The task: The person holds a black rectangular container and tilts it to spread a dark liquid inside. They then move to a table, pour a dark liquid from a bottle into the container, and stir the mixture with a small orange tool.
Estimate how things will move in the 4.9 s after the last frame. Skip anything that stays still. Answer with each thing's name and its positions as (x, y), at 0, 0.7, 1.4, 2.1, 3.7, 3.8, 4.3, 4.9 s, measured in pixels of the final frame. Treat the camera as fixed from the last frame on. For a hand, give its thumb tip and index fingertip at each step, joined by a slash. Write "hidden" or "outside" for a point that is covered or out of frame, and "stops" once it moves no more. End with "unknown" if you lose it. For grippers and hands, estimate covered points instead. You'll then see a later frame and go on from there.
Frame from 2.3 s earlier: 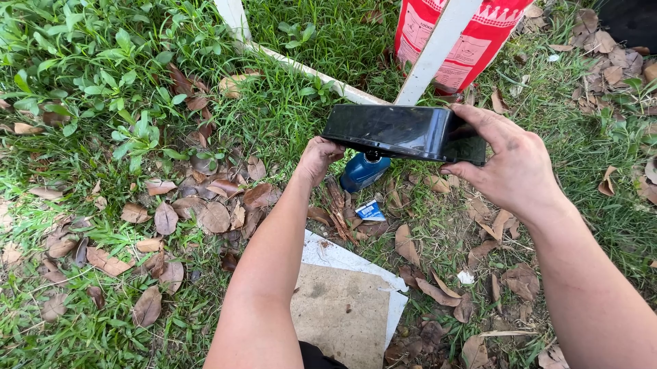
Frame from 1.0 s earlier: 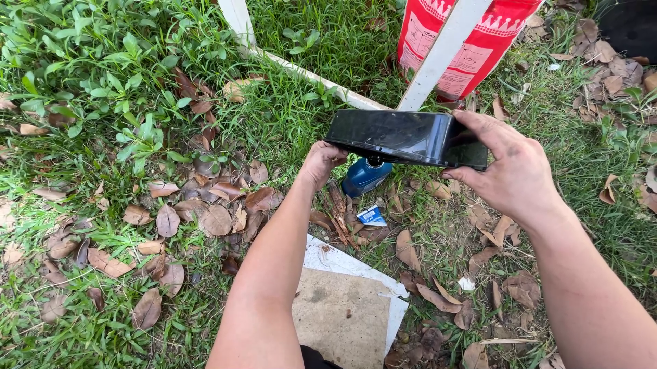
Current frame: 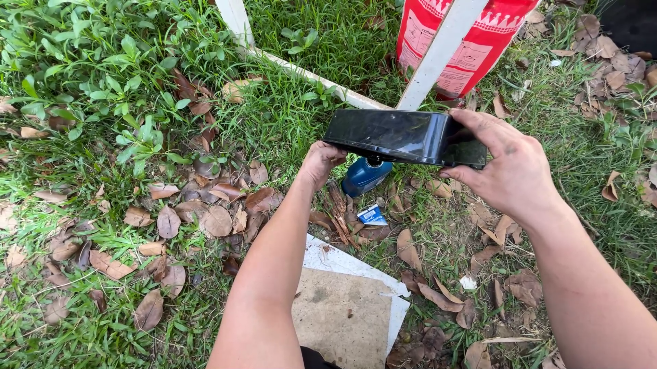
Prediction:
black rectangular plastic container: (404, 138) (404, 138) (417, 129) (459, 143) (395, 151) (359, 60) outside hidden
left hand: (343, 157)/(341, 154) (342, 156)/(340, 153) (353, 146)/(349, 143) (391, 117)/(394, 131) (214, 227)/(221, 191) (164, 194)/(184, 165) unknown
right hand: (447, 173)/(453, 109) (448, 174)/(453, 110) (470, 161)/(490, 91) (520, 139)/(511, 138) outside outside unknown

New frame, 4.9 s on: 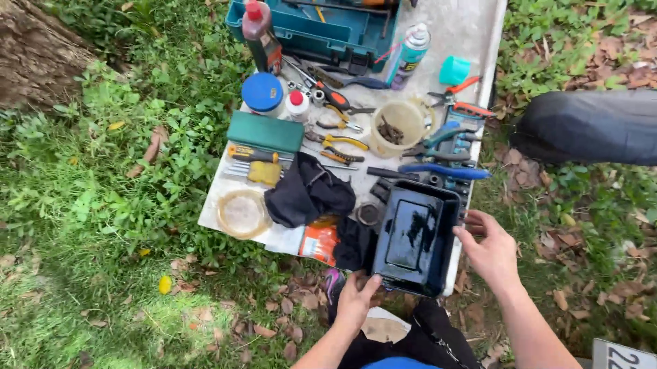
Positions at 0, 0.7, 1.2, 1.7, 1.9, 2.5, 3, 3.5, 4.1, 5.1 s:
black rectangular plastic container: (415, 238) (418, 240) (418, 240) (418, 240) (418, 240) (418, 240) (417, 233) (417, 233) (420, 231) (416, 208)
squeeze bottle of dark liquid with red cap: (262, 38) (264, 36) (260, 33) (295, 73) (437, 222) (501, 291) (489, 286) (499, 271) (512, 262) (526, 291)
left hand: (377, 276)/(368, 272) (275, 42)/(232, 20) (268, 38)/(246, 29) (296, 105)/(279, 61) (433, 246)/(431, 196) (376, 266)/(369, 253) (373, 250)/(368, 244) (373, 256)/(371, 254) (371, 256)/(366, 251) (382, 246)/(356, 206)
right hand: (459, 229)/(469, 215) (512, 294)/(530, 280) (505, 304)/(515, 289) (475, 265)/(480, 227) (452, 284)/(469, 216) (473, 297)/(483, 280) (464, 299)/(473, 278) (478, 277)/(488, 253) (490, 271)/(496, 248) (501, 294)/(501, 275)

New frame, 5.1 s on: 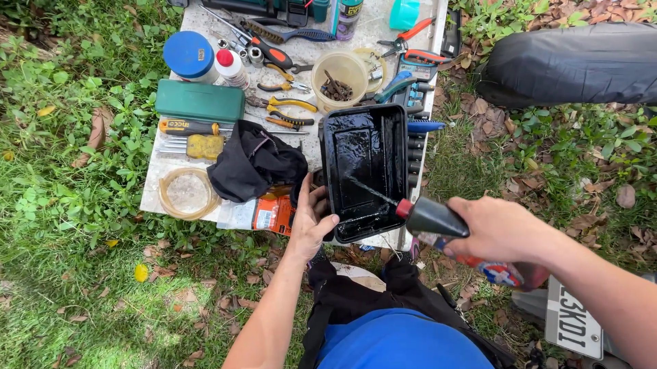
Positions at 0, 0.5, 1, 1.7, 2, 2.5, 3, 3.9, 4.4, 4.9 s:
black rectangular plastic container: (365, 172) (359, 178) (350, 174) (349, 180) (352, 181) (359, 189) (347, 173) (353, 167) (347, 166) (293, 191)
squeeze bottle of dark liquid with red cap: (472, 244) (464, 200) (468, 244) (428, 226) (440, 245) (425, 221) (461, 221) (434, 246) (437, 237) (421, 129)
left hand: (335, 216)/(310, 176) (349, 225)/(320, 180) (347, 224)/(316, 181) (359, 234)/(320, 195) (345, 231)/(321, 192) (335, 234)/(325, 193) (320, 223)/(312, 178) (317, 212)/(311, 165) (315, 214)/(308, 167) (282, 241)/(272, 202)
right hand: (450, 250)/(451, 231) (439, 204)/(462, 188) (442, 245)/(451, 231) (400, 227)/(423, 213) (409, 242)/(429, 228) (394, 220)/(414, 197) (434, 226)/(450, 203) (424, 269)/(430, 243) (440, 262)/(429, 231) (404, 150)/(411, 116)

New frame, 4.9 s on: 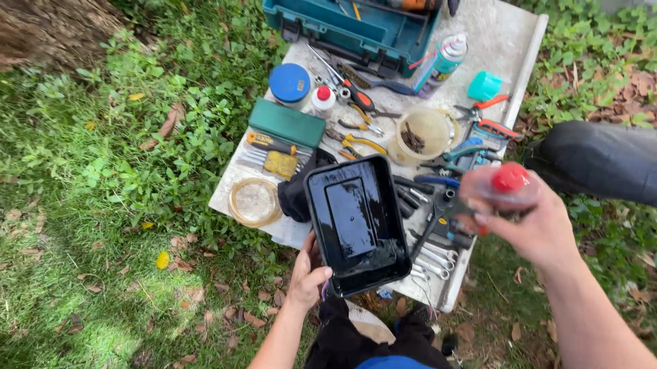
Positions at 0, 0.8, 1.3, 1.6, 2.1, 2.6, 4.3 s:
black rectangular plastic container: (357, 224) (297, 233) (297, 224) (301, 217) (429, 217) (535, 205) hidden
squeeze bottle of dark liquid with red cap: (497, 197) (301, 29) (301, 30) (295, 44) stops
left hand: (329, 268)/(323, 228) (268, 264)/(266, 250) (270, 266)/(265, 241) (277, 253)/(273, 223) (412, 267)/(387, 227) (521, 249)/(488, 215) unknown
right hand: (475, 212)/(487, 182) (295, 36)/(314, 11) (290, 43)/(312, 11) (334, 50)/(350, 5) (628, 245)/(629, 231) outside outside

